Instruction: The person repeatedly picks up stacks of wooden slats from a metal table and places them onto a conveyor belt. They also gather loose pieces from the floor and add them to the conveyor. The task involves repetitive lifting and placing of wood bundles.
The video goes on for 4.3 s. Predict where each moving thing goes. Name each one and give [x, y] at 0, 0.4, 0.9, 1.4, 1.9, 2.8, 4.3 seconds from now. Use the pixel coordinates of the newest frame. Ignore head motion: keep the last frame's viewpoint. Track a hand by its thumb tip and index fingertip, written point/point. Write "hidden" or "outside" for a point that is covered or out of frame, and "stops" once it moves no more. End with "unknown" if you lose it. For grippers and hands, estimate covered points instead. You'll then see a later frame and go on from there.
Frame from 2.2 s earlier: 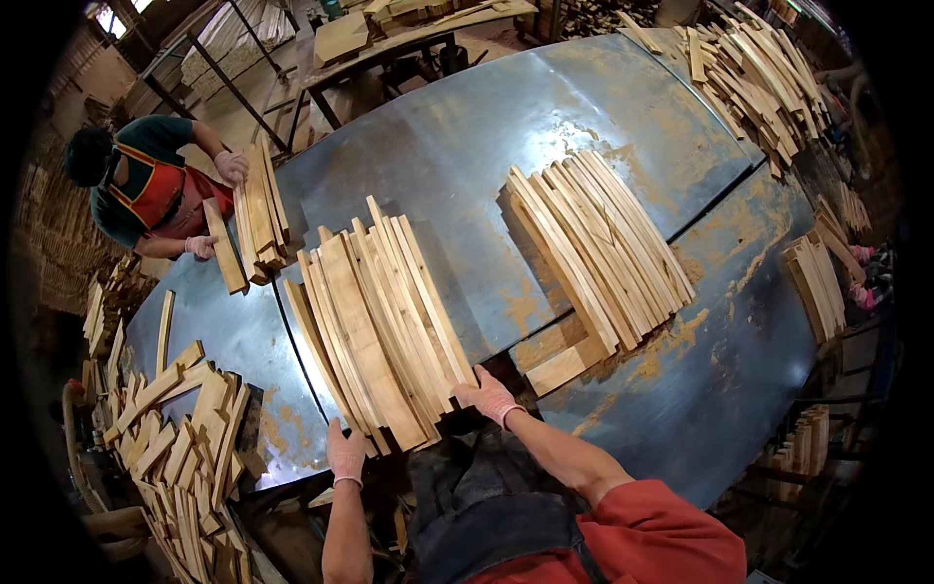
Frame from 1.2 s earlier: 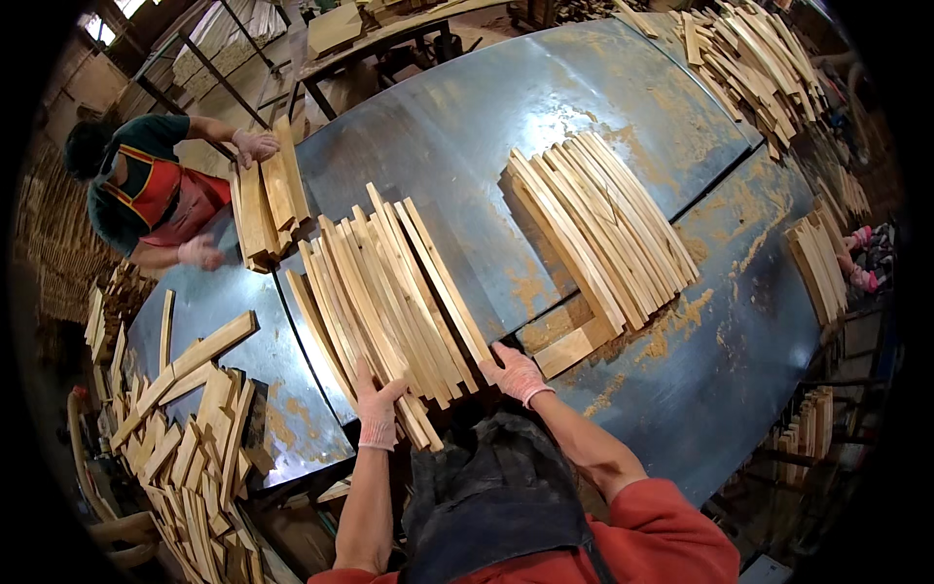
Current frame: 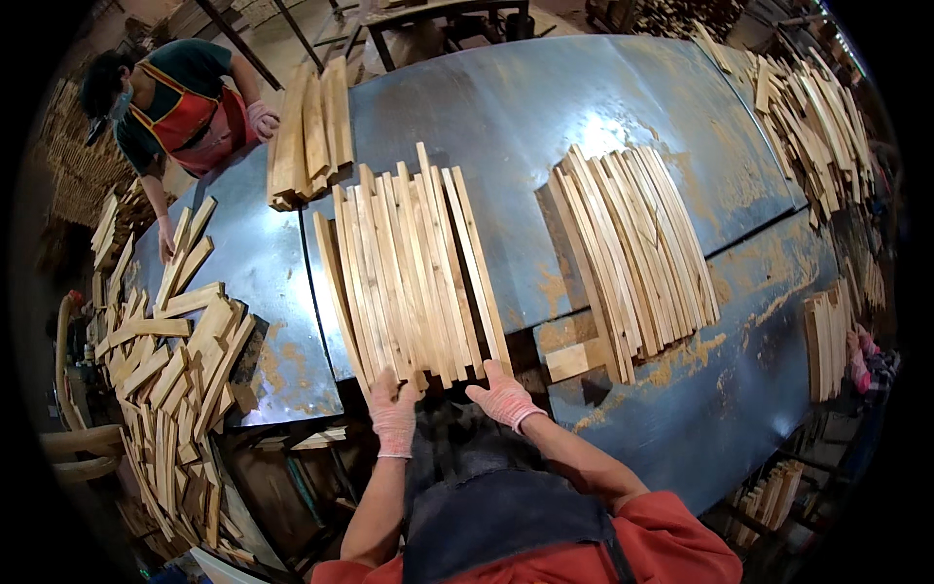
bundle of pale wooden slats: [401, 277] [389, 278] [383, 260] [346, 262] [346, 262] [383, 243] [274, 485]
wide orange-tinted wooden slat: hidden hidden [443, 250] [441, 254] [370, 252] [281, 168] [185, 247]
left hand: [408, 385]/[387, 368] [362, 334]/[347, 329] [371, 323]/[361, 313] [475, 323]/[466, 311] [417, 324]/[414, 311] [276, 203]/[269, 204] [315, 539]/[276, 517]
right hand: [470, 388]/[488, 366] [472, 384]/[499, 353] [471, 359]/[491, 344] [492, 380]/[490, 363] [451, 353]/[441, 348] [473, 292]/[489, 281] [317, 420]/[338, 401]

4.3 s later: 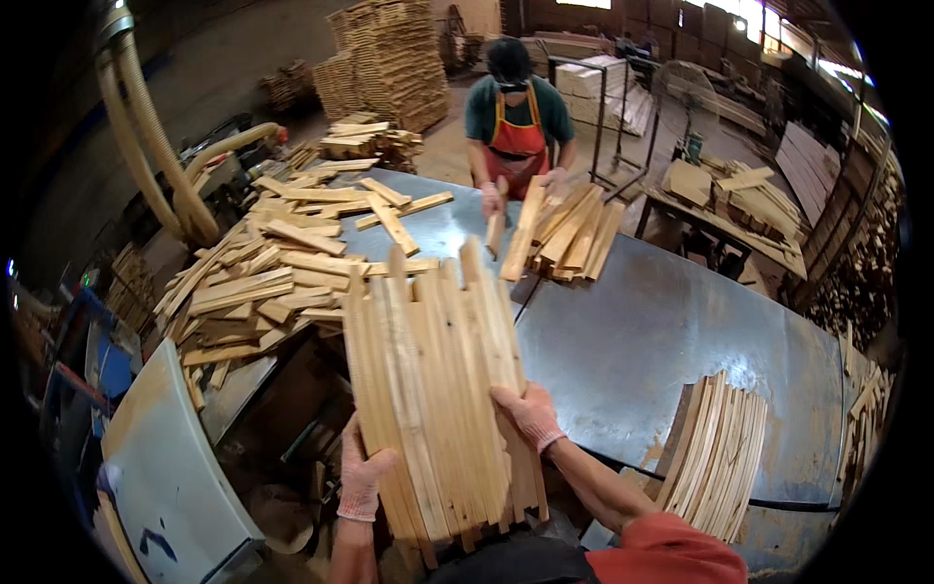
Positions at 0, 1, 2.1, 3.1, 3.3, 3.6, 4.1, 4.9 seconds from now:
bundle of pale wooden slats: [438, 394] [187, 535] [163, 522] [143, 525] stops
small bunch of pale slats: hidden [162, 558] hidden hidden hidden hidden hidden [79, 484]
left hand: [391, 455]/[367, 416] [179, 546]/[182, 540] [137, 553]/[120, 536] unknown
right hand: [492, 393]/[500, 398] [196, 514]/[218, 504] [147, 509]/[155, 497] [124, 533]/[124, 515] [137, 551]/[141, 540] [134, 551]/[139, 544] [128, 552]/[134, 544] [129, 552]/[130, 543]

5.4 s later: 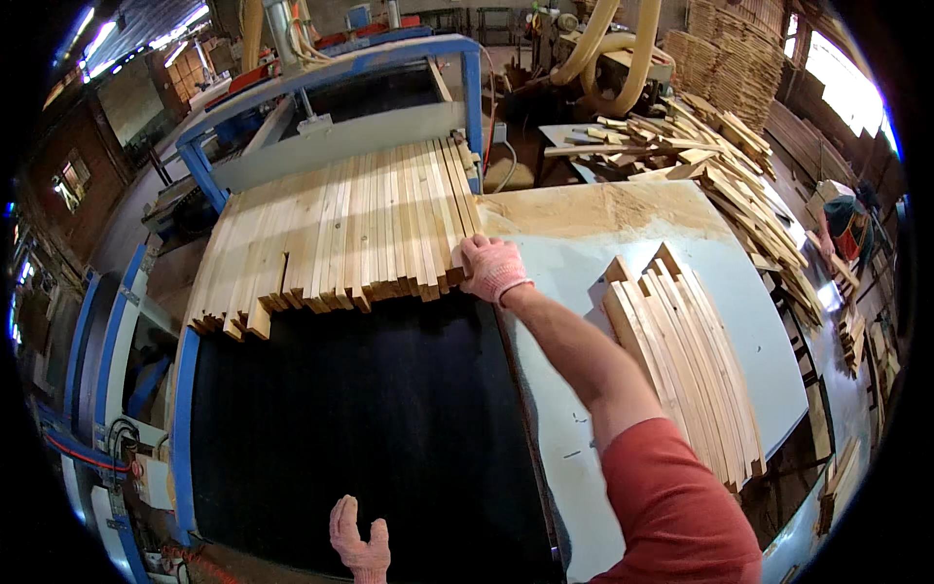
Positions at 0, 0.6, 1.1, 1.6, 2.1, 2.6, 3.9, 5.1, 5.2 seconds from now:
bundle of pale wooden slats: [686, 365] [686, 365] [686, 365] [686, 365] [688, 389] [602, 474] outside hidden hidden
wide tan wooden slat: [464, 204] [456, 208] [498, 466] [584, 455] [630, 427] [521, 508] outside [799, 460] [804, 447]
left hand: [377, 520]/[353, 499] [379, 512]/[357, 490] [503, 484]/[505, 448] [586, 496]/[589, 469] [636, 471]/[630, 445] [536, 541]/[522, 509] outside [775, 495]/[770, 492] [783, 480]/[778, 478]
right hand: [468, 281]/[468, 250] [489, 247]/[490, 212] [588, 551]/[605, 497] [744, 399]/[760, 381] [718, 370]/[715, 368] [598, 448]/[598, 417] outside [761, 532]/[751, 533] [723, 552]/[716, 556]

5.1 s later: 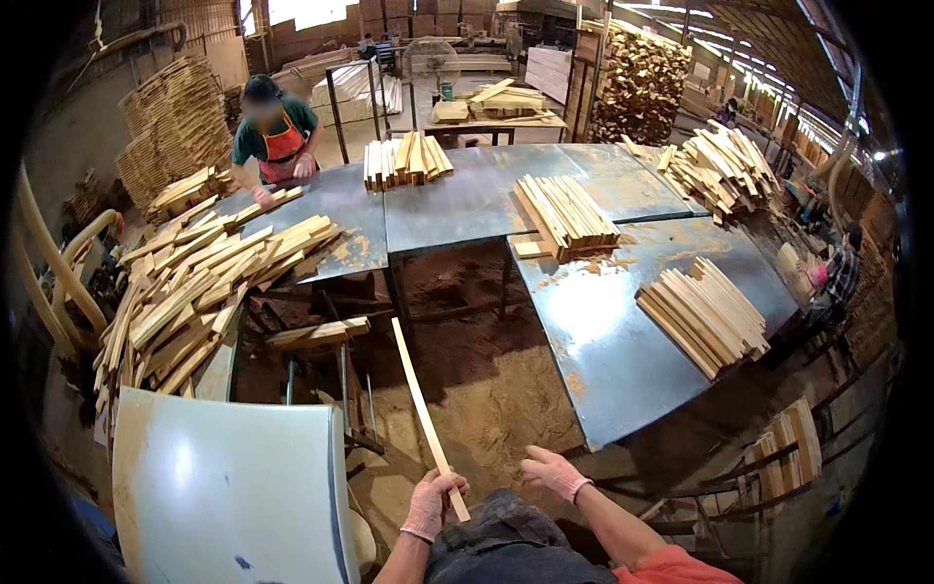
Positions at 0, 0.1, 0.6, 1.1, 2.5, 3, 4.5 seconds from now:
wide tan wooden slat: [426, 419] [420, 393] [384, 285] [399, 237] [367, 170] stops
left hand: [454, 478]/[452, 473] [445, 449]/[444, 444] [418, 318]/[411, 319] [418, 261]/[409, 265] [374, 194]/[360, 194] [414, 166]/[399, 159] [422, 180]/[413, 185]
right hand: [521, 468]/[524, 460] [544, 472]/[551, 468] [532, 415]/[534, 420] [488, 271]/[488, 272] [442, 174]/[450, 175] [430, 176]/[435, 168] [424, 179]/[425, 181]

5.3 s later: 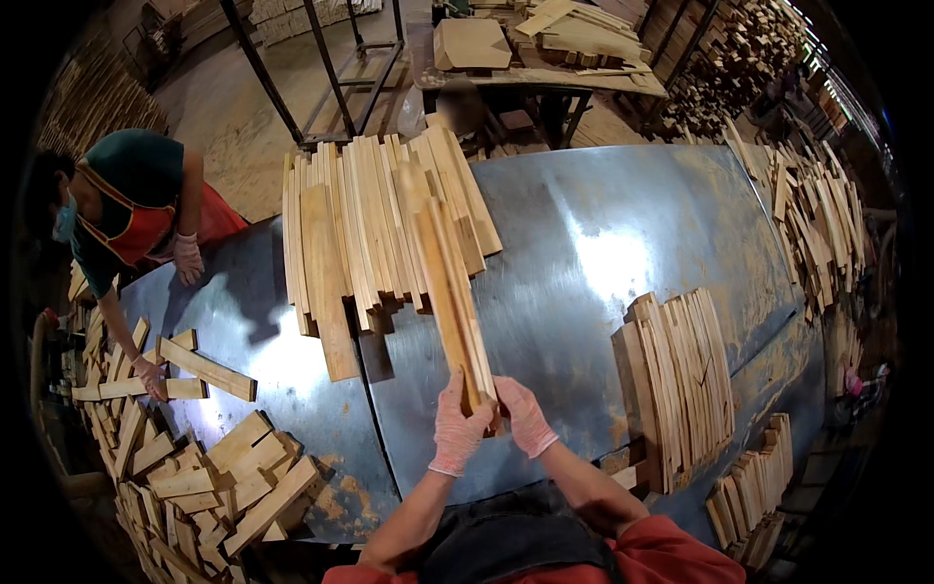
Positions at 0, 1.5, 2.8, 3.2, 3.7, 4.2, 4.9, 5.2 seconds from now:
small bunch of golden slats: [455, 307] [426, 227] hidden hidden hidden hidden hidden hidden
long pale wooden slat: hidden [439, 357] [359, 539] [340, 549] hidden hidden hidden hidden
large bundle of pale wooden slats: [387, 222] [387, 222] [387, 222] [387, 222] [387, 222] [365, 239] [374, 239] [380, 248]
left hand: [497, 403]/[463, 371] [498, 470]/[484, 431] [359, 539]/[369, 536] [385, 558]/[396, 560] [334, 364]/[317, 362] [331, 326]/[304, 325] [347, 279]/[297, 278] [361, 300]/[305, 291]
right hand: [495, 388]/[486, 382] [595, 412]/[604, 385] [486, 503]/[490, 478] [490, 413]/[503, 384] [504, 252]/[528, 242] [466, 236]/[475, 234] [435, 215]/[457, 222] [448, 234]/[469, 239]

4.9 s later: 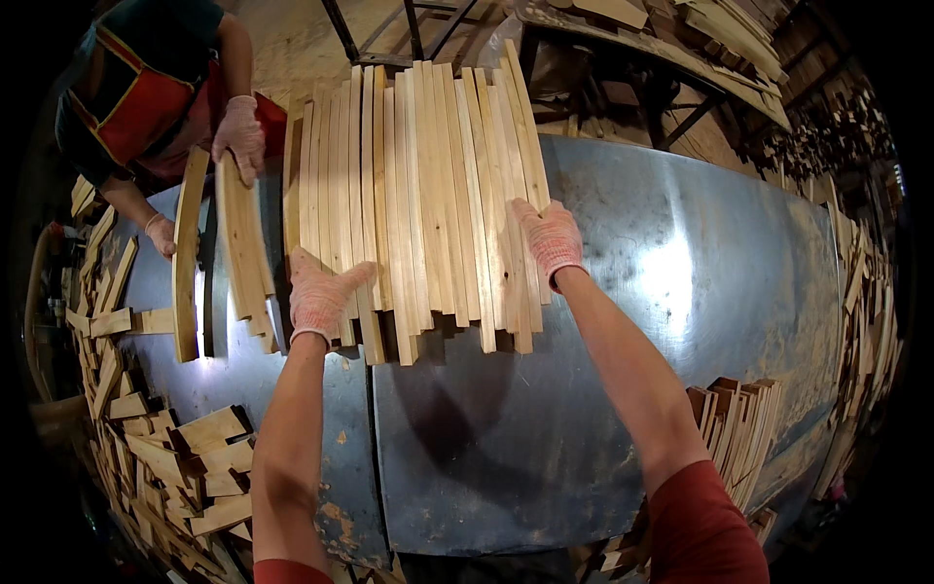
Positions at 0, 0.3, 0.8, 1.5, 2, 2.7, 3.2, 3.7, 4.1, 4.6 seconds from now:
large bundle of pale wooden slats: [420, 207] [427, 224] [487, 414] [482, 492] [502, 525] outside outside outside outside outside
left hand: [370, 270]/[301, 251] [385, 308]/[308, 275] [433, 511]/[363, 468] [385, 501]/[369, 477] [412, 547]/[414, 541] outside outside unknown
right hand: [519, 202]/[543, 214] [531, 235]/[554, 245] [581, 453]/[591, 443] [594, 504]/[609, 481] [589, 531]/[591, 508] outside outside outside outside outside

